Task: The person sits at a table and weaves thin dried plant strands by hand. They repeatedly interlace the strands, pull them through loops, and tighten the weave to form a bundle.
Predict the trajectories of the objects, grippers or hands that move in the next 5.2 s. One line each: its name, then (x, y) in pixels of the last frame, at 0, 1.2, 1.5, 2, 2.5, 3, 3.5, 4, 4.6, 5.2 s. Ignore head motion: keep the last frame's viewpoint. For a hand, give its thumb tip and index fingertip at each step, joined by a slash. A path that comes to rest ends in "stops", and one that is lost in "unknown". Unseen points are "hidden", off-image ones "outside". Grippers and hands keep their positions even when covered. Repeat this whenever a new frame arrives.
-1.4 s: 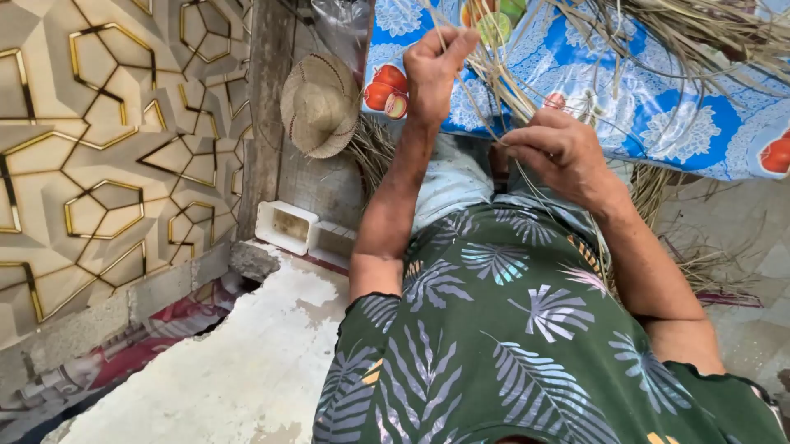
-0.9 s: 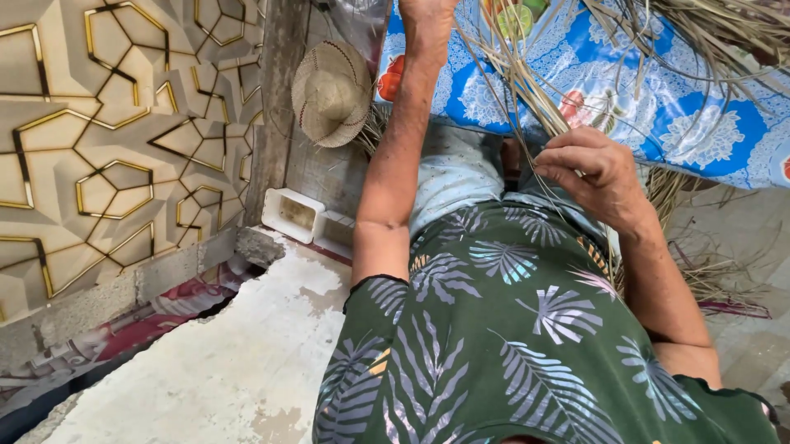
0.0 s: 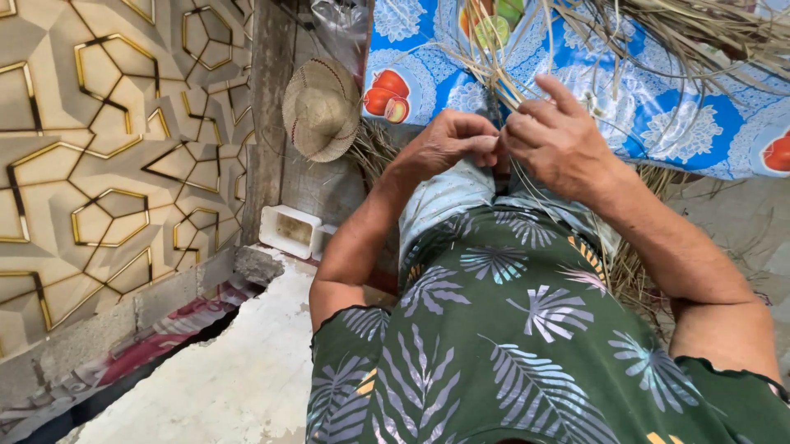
woven bundle of dried plant strands: (506, 99) (498, 83) (492, 79) (501, 85) (498, 76) (487, 78) (479, 78) (480, 77) (488, 79) (492, 79)
left hand: (499, 144)/(499, 154) (453, 113)/(452, 121) (477, 85)/(477, 81) (491, 85)/(490, 84) (493, 77)/(493, 77) (489, 81)/(477, 95) (479, 83)/(477, 91) (477, 80)/(480, 80) stops

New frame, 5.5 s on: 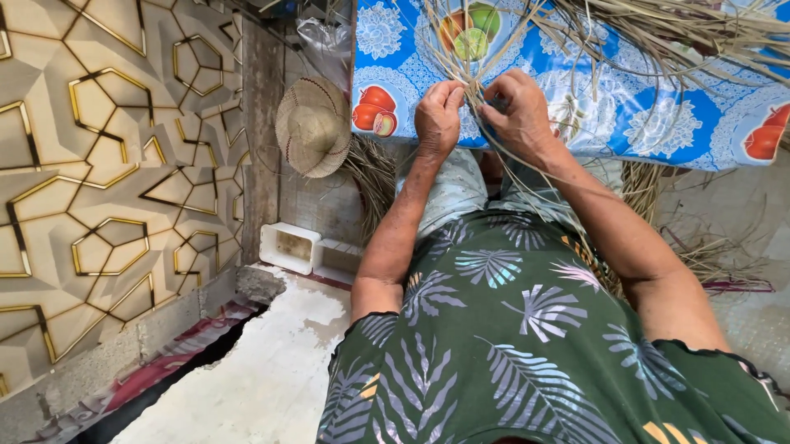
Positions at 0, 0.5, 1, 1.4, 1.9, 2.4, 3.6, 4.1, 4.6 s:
right hand: (482, 104)/(491, 99) (483, 105)/(485, 100) (486, 106)/(487, 111) (497, 109)/(490, 108) (490, 97)/(485, 99) (501, 80)/(496, 77) (489, 68)/(483, 67) (481, 70)/(472, 72) (494, 65)/(488, 69)

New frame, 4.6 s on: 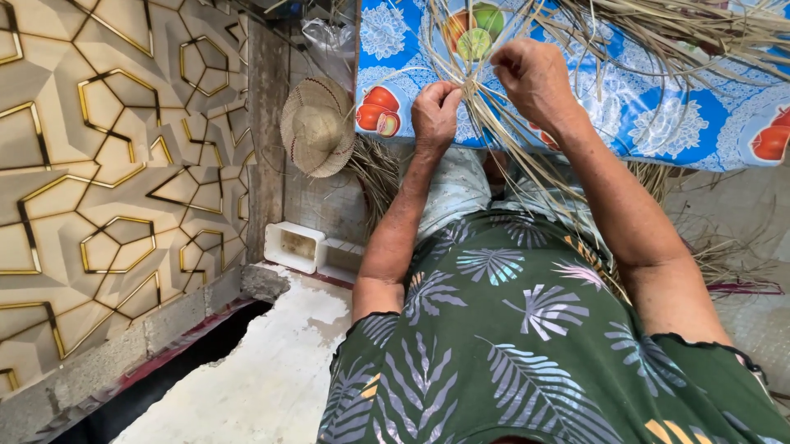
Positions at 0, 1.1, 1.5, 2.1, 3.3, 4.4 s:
left hand: (458, 91)/(459, 93) (466, 90)/(464, 89) (467, 90)/(466, 94) (469, 87)/(470, 87) (469, 88)/(469, 92) (443, 98)/(448, 89)
right hand: (497, 65)/(492, 69) (484, 106)/(484, 93) (495, 77)/(490, 72) (475, 104)/(478, 103) (492, 88)/(495, 88) (465, 102)/(479, 80)

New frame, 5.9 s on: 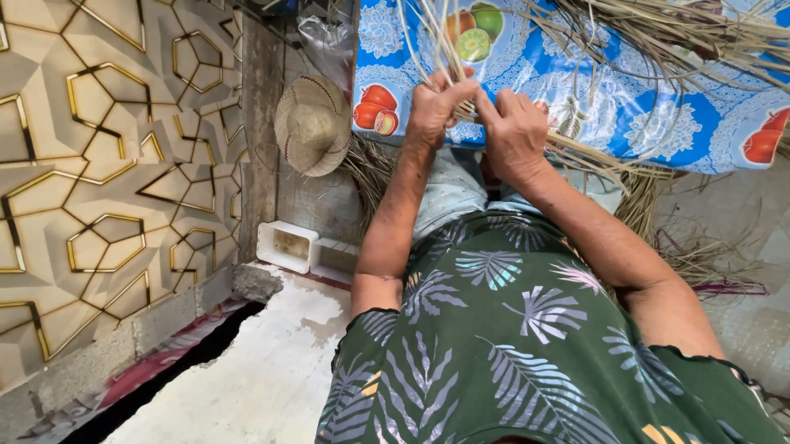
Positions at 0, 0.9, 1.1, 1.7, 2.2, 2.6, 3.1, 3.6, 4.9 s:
woven bundle of dried plant strands: (467, 109) (469, 126) (480, 126) (491, 111) (486, 107) (481, 102) (483, 99) stops
left hand: (477, 85)/(473, 79) (449, 60)/(463, 64) (437, 55)/(455, 67) (481, 91)/(480, 88) (484, 94)/(467, 110) (483, 95)/(471, 106) (482, 95)/(463, 108) (480, 91)/(459, 106) (482, 99)/(480, 95)
right hand: (487, 103)/(486, 103) (471, 138)/(481, 157) (480, 133)/(480, 148) (491, 115)/(497, 133) (496, 105)/(496, 109) (487, 103)/(492, 114) (496, 93)/(490, 93) (504, 93)/(488, 95) (490, 86)/(482, 78)

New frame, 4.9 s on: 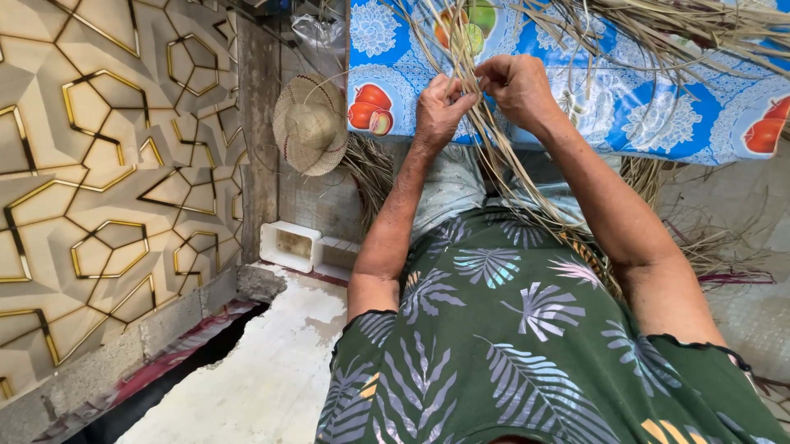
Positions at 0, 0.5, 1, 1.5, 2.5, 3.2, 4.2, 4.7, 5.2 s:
woven bundle of dried plant strands: (474, 91) (474, 92) (476, 93) (476, 99) (492, 121) (480, 122) stops
left hand: (477, 96)/(474, 92) (477, 97)/(464, 107) (477, 98)/(461, 109) (479, 94)/(458, 110) (483, 96)/(474, 99) (460, 57)/(426, 25) (476, 110)/(440, 61) (482, 96)/(451, 57) (467, 81)/(471, 48)
right hand: (484, 83)/(476, 75) (482, 87)/(478, 94) (488, 84)/(478, 78) (483, 108)/(480, 109) (479, 139)/(474, 131) (484, 140)/(478, 147) (490, 129)/(482, 144) (489, 138)/(489, 142) (487, 134)/(477, 154)

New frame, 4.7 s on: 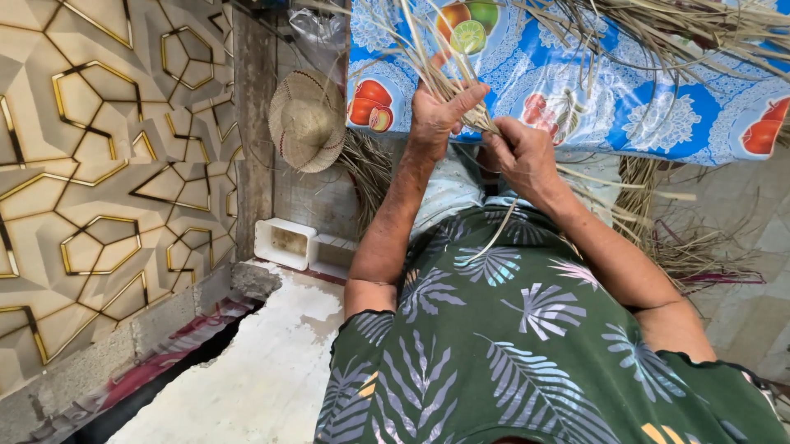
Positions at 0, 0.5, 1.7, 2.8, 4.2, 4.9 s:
woven bundle of dried plant strands: (481, 120) (482, 121) (490, 121) (496, 97) (490, 89) (487, 89)
left hand: (482, 91)/(451, 52) (468, 76)/(472, 42) (482, 114)/(469, 61) (486, 85)/(484, 85) stops
right hand: (488, 134)/(488, 138) (488, 130)/(477, 150) (485, 135)/(485, 149) (501, 111)/(502, 94) (495, 95)/(493, 100) (497, 73)/(487, 65)

